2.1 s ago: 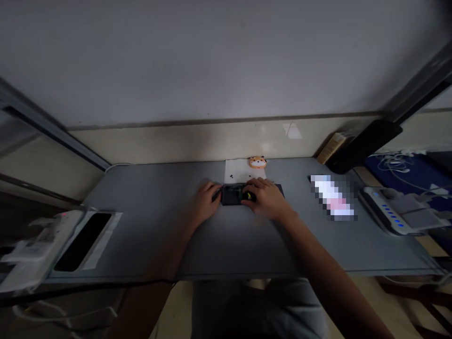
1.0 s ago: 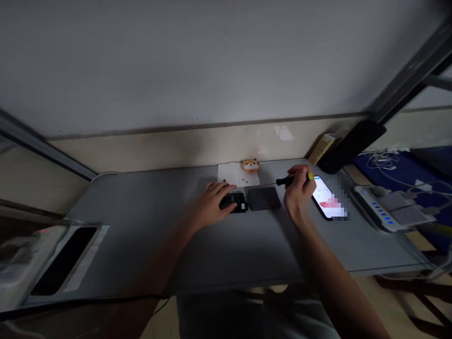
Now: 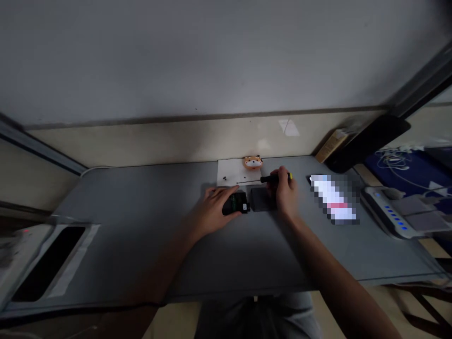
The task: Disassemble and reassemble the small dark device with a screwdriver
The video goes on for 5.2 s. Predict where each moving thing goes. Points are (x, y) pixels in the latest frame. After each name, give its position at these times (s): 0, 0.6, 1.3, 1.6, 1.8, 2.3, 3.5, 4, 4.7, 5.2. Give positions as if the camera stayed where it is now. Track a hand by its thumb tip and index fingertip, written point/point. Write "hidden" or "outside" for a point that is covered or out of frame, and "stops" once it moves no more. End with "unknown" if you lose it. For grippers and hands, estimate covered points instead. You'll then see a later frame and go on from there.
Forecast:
black and yellow screwdriver: (267, 179) (269, 184) (267, 186) (266, 187) (265, 186) (267, 191) (263, 192) (261, 192) (251, 178) (250, 179)
left hand: (237, 211)/(238, 187) (237, 211)/(235, 195) (234, 201)/(235, 199) (233, 199)/(234, 200) (233, 199)/(234, 200) (238, 207)/(240, 192) (239, 210)/(239, 203) stops
right hand: (282, 160)/(271, 177) (279, 160)/(272, 179) (273, 164)/(266, 181) (274, 164)/(267, 181) (273, 164)/(266, 181) (265, 177)/(263, 188) (255, 182)/(257, 190) (252, 182)/(255, 190) (241, 165)/(247, 176) (241, 164)/(248, 175)

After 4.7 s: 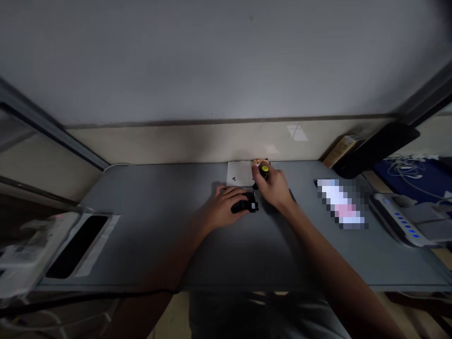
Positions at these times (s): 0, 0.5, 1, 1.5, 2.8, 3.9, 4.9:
right hand: (252, 166)/(257, 176) (252, 165)/(257, 176) (254, 166)/(260, 178) (269, 160)/(254, 166) (270, 164)/(268, 173) (280, 157)/(266, 167) (279, 158)/(263, 167)

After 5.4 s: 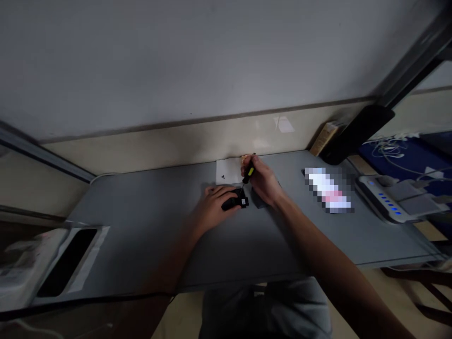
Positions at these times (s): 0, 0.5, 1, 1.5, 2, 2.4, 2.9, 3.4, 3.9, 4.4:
black and yellow screwdriver: (248, 174) (249, 176) (252, 174) (259, 161) (255, 164) (245, 169) (243, 173) stops
left hand: (238, 204)/(238, 199) (238, 204)/(237, 200) (239, 205)/(238, 199) (237, 203)/(238, 199) (219, 186)/(225, 185) (222, 188)/(225, 187) (212, 188)/(219, 187) (211, 189)/(221, 190) (215, 190)/(223, 191) (216, 191)/(223, 192)
right hand: (255, 154)/(248, 163) (253, 157)/(251, 165) (250, 157)/(251, 167) (260, 152)/(262, 156) (258, 153)/(260, 157) (250, 155)/(252, 161) (246, 160)/(246, 163) (241, 163)/(243, 166) stops

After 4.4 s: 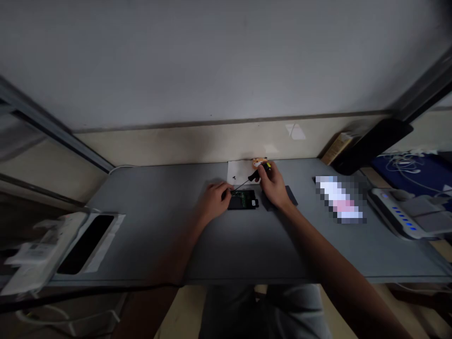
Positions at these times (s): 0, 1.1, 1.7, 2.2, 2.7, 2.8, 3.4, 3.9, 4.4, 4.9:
black and yellow screwdriver: (254, 176) (253, 177) (250, 178) (242, 175) (242, 177) (247, 177) stops
right hand: (257, 164)/(257, 168) (256, 164)/(257, 168) (249, 170)/(252, 170) (233, 166)/(240, 166) (247, 158)/(244, 165) (242, 161)/(248, 168) (250, 158)/(251, 169) (248, 159)/(250, 168) (255, 156)/(253, 166) (263, 155)/(252, 164)

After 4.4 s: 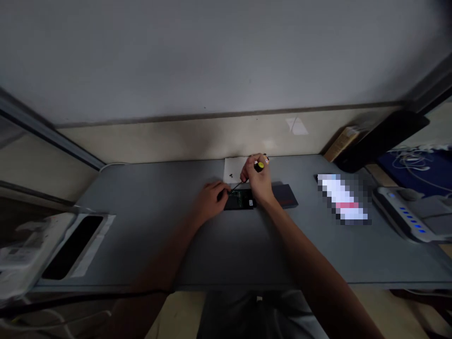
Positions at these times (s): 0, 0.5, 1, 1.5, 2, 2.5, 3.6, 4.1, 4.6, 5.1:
black and yellow screwdriver: (247, 176) (246, 176) (245, 176) (246, 176) (246, 178) (247, 175) (267, 202) (275, 176) (256, 176) (261, 174)
dark device cover: (282, 196) (282, 196) (282, 196) (282, 196) (282, 196) (282, 196) (256, 202) (247, 198) (247, 199) (248, 196)
left hand: (224, 190)/(230, 192) (224, 191)/(231, 192) (225, 191)/(231, 192) (224, 191)/(231, 192) (224, 191)/(231, 192) (224, 191)/(231, 192) (232, 212)/(234, 189) (234, 212)/(237, 188) (236, 212)/(237, 191) (234, 204)/(234, 195)
right hand: (252, 154)/(250, 163) (261, 152)/(249, 162) (258, 153)/(249, 162) (250, 153)/(252, 163) (244, 157)/(252, 166) (240, 160)/(243, 172) (258, 214)/(250, 194) (294, 152)/(273, 162) (263, 165)/(258, 175) (277, 160)/(266, 172)

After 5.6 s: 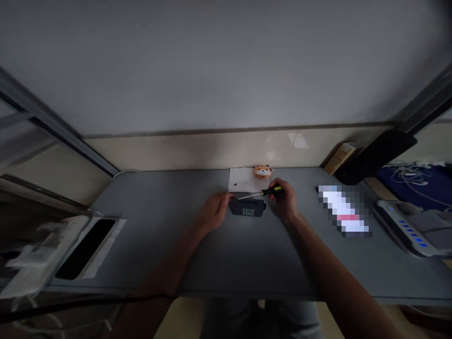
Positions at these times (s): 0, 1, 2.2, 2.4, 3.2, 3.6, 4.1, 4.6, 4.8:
black and yellow screwdriver: (265, 192) (261, 185) (278, 189) (279, 192) (278, 185) (258, 186) (261, 187) (264, 186) (266, 184)
left hand: (227, 195)/(235, 202) (231, 209)/(236, 213) (236, 204)/(243, 204) (245, 206)/(251, 203) (247, 208)/(255, 207) (240, 209)/(251, 204) (233, 202)/(237, 198) (242, 214)/(244, 197) (243, 218)/(245, 200)
right hand: (275, 177)/(271, 188) (266, 177)/(263, 185) (291, 169)/(286, 183) (291, 170)/(288, 184) (291, 168)/(283, 182) (262, 182)/(260, 187) (266, 178)/(263, 186) (272, 175)/(266, 185) (276, 173)/(269, 184)

